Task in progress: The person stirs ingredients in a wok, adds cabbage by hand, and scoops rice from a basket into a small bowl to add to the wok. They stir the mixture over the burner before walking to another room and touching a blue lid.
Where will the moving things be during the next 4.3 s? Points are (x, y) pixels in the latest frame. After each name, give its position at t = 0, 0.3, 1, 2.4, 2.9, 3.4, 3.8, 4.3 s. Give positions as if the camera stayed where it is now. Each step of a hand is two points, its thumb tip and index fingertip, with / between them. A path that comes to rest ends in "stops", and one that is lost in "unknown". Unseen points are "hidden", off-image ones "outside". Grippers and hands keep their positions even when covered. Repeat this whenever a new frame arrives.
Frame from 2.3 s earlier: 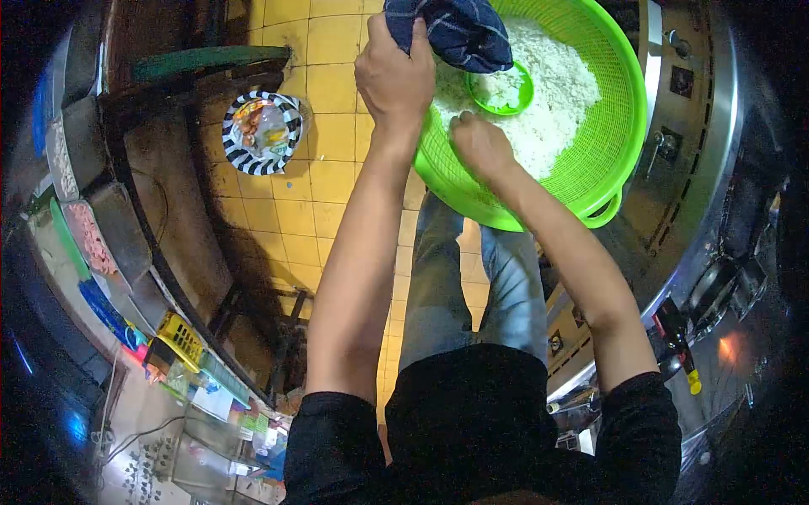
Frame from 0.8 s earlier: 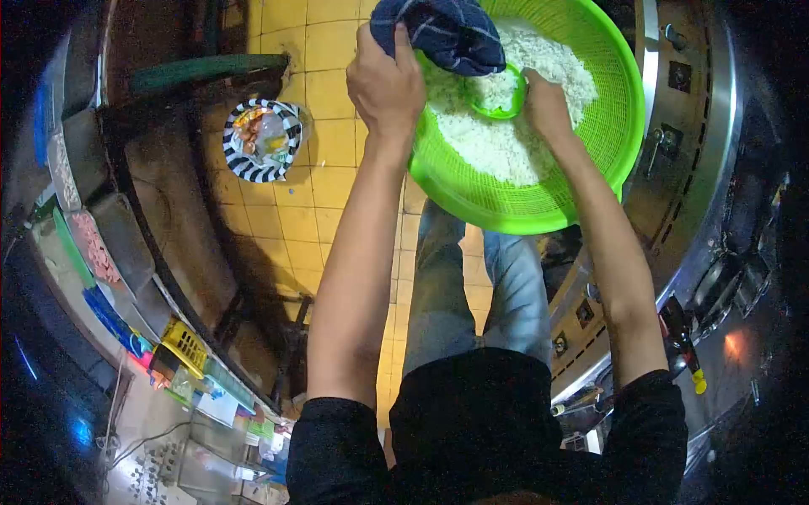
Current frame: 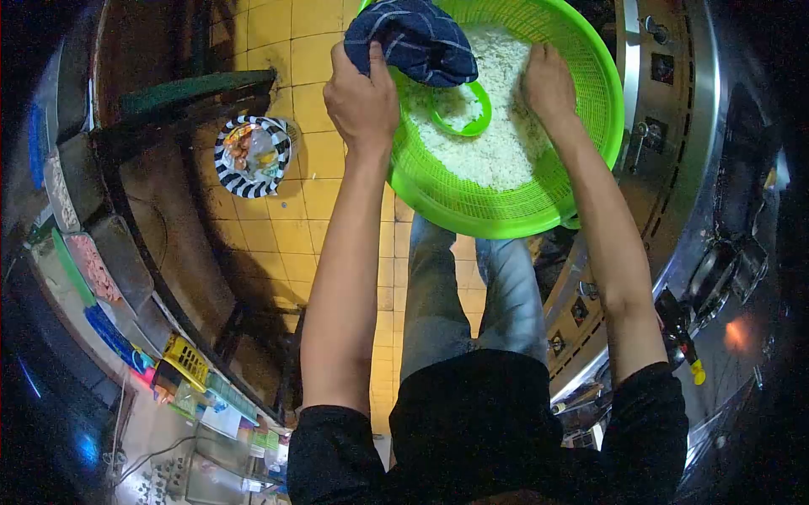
small green plastic bowl: (460, 107) (460, 107) (460, 107) (460, 107) (460, 107) (460, 107) (452, 112) (453, 122)
right hand: (534, 64)/(537, 52) (545, 87)/(550, 89) (540, 123)/(535, 115) (527, 136)/(516, 123) (519, 125)/(517, 115) (481, 117)/(492, 103) (476, 94)/(473, 80) (471, 96)/(469, 87)

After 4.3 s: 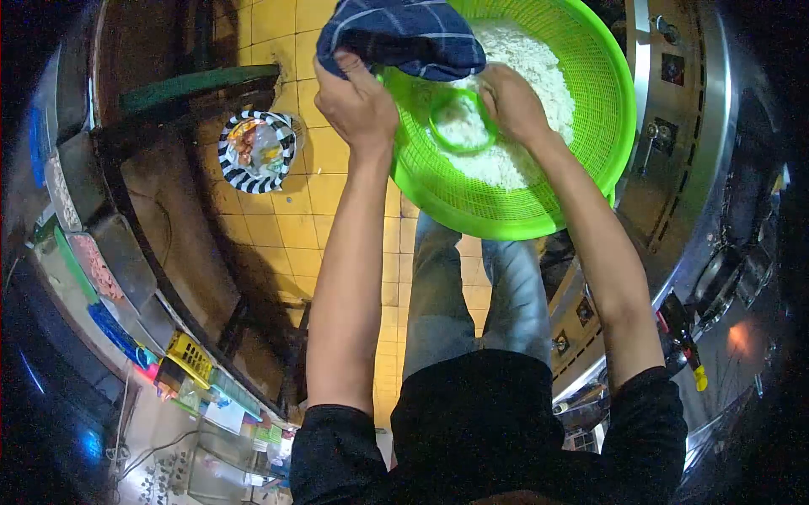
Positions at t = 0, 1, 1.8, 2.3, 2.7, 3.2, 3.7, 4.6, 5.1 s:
dark blue checked cloth: (403, 38) (398, 40) (401, 41) (400, 42) (392, 42) (368, 46) (378, 43) (392, 41) (395, 42)
left hand: (348, 43)/(343, 42) (345, 45)/(335, 46) (350, 42)/(340, 48) (352, 41)/(341, 46) (336, 44)/(332, 45) (306, 65)/(308, 60) (319, 54)/(321, 51) (340, 44)/(336, 49) (346, 41)/(337, 47)
right hand: (480, 93)/(478, 83) (479, 106)/(478, 95) (502, 79)/(488, 68) (510, 82)/(504, 78) (478, 109)/(480, 103) (481, 79)/(474, 66) (458, 69)/(463, 70) (521, 113)/(522, 112) (538, 121)/(540, 119)

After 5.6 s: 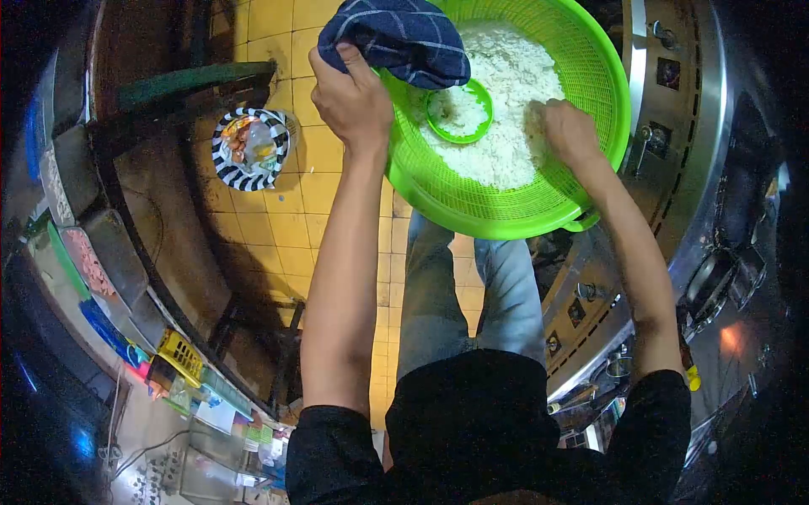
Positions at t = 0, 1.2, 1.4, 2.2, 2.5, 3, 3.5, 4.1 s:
left hand: (349, 37)/(338, 43) (352, 38)/(339, 45) (354, 37)/(343, 42) (341, 41)/(337, 44) (332, 43)/(330, 48) (338, 41)/(335, 45) (342, 39)/(336, 45) (368, 34)/(349, 40)
right hand: (547, 120)/(540, 109) (536, 132)/(539, 127) (521, 109)/(516, 102) (510, 81)/(510, 79) (445, 75)/(431, 54) (426, 75)/(423, 54) (429, 90)/(427, 72) (466, 78)/(463, 66)

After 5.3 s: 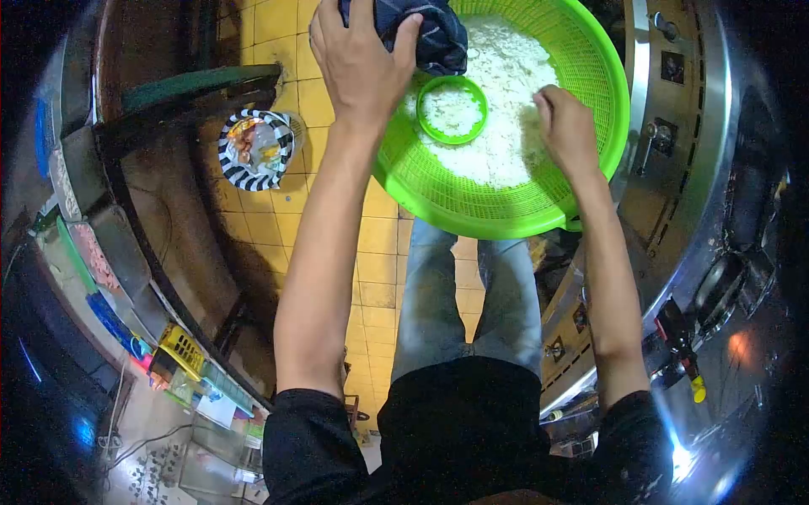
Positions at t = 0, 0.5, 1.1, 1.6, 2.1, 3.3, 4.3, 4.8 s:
small green plastic bowl: (451, 110) (458, 111) (404, 172) (367, 298) (398, 289) (240, 171) (490, 177) (490, 81)
dark blue checked cloth: (417, 32) (396, 28) stops
left hand: (413, 19)/outside (433, 105)/(426, 95) (366, 178)/(357, 150) (355, 308)/(347, 288) (384, 300)/(379, 283) (256, 166)/(237, 179) (453, 175)/(441, 162) (394, 160)/(359, 144)
right hand: (545, 105)/(539, 96) (542, 132)/(547, 118) (511, 136)/(509, 133) (530, 107)/(533, 108) (519, 117)/(520, 113) (449, 137)/(442, 128) (523, 168)/(511, 143) (516, 105)/(504, 64)

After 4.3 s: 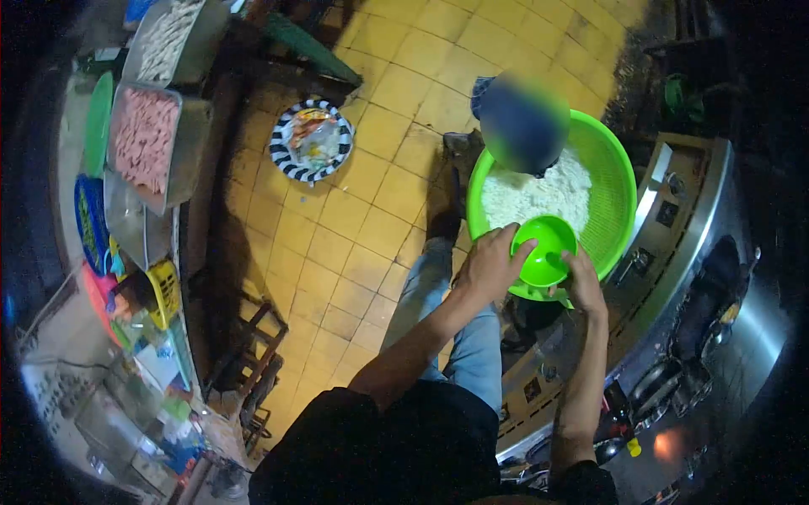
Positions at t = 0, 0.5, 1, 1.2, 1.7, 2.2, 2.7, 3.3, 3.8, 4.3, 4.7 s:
small green plastic bowl: (545, 251) (547, 187) (499, 219) (513, 223) (502, 202) (528, 191) (508, 227) (629, 341) (606, 481) (617, 487) (616, 236)
left hand: (529, 241)/(516, 230) (484, 215)/(464, 192) (484, 214)/(465, 192) (482, 215)/(465, 191) (484, 215)/(465, 191) (484, 215)/(465, 192) (489, 213)/(465, 190) (620, 354)/(640, 339) outside (568, 294)/(583, 280) (489, 228)/(473, 199)
right hand: (565, 253)/(556, 235) (555, 210)/(560, 180) (512, 239)/(512, 206) (529, 242)/(523, 206) (510, 230)/(518, 191) (528, 212)/(541, 180) (523, 244)/(522, 206) (611, 355)/(623, 329) (599, 486)/(605, 481) (609, 493)/(616, 496) (621, 261)/(640, 233)

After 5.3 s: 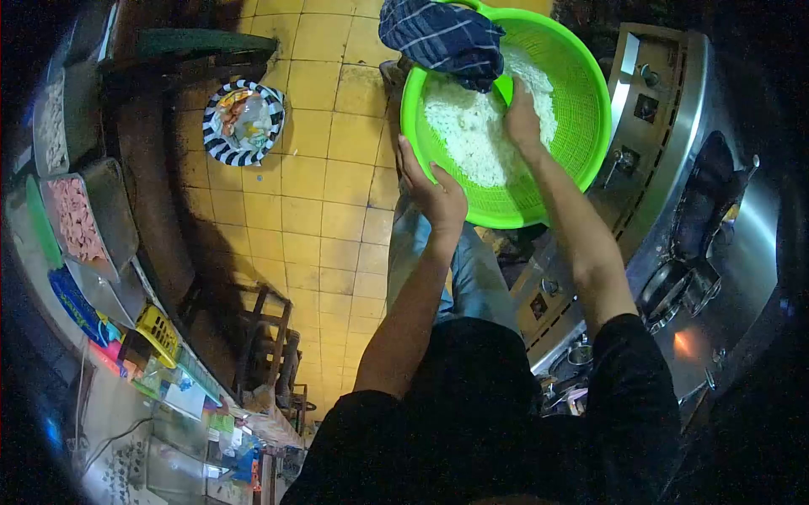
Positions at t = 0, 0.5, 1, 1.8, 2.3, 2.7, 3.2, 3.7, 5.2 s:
small green plastic bowl: (503, 90) (455, 113) (487, 169) (453, 145) (565, 211) (654, 354) (601, 402) (622, 386) (561, 204)
left hand: (432, 168)/(398, 143) (432, 165)/(401, 140) (433, 160)/(402, 140) (430, 161)/(400, 142) (543, 232)/(557, 212) (638, 372)/(664, 366) (634, 391)/(641, 384) (469, 234)/(465, 229) (498, 259)/(500, 239)
right hand: (511, 106)/(516, 78) (451, 140)/(468, 102) (509, 169)/(486, 137) (466, 170)/(462, 130) (546, 226)/(565, 182) (626, 329)/(636, 316) (595, 391)/(599, 391) (615, 375)/(619, 361) (604, 248)/(607, 220)

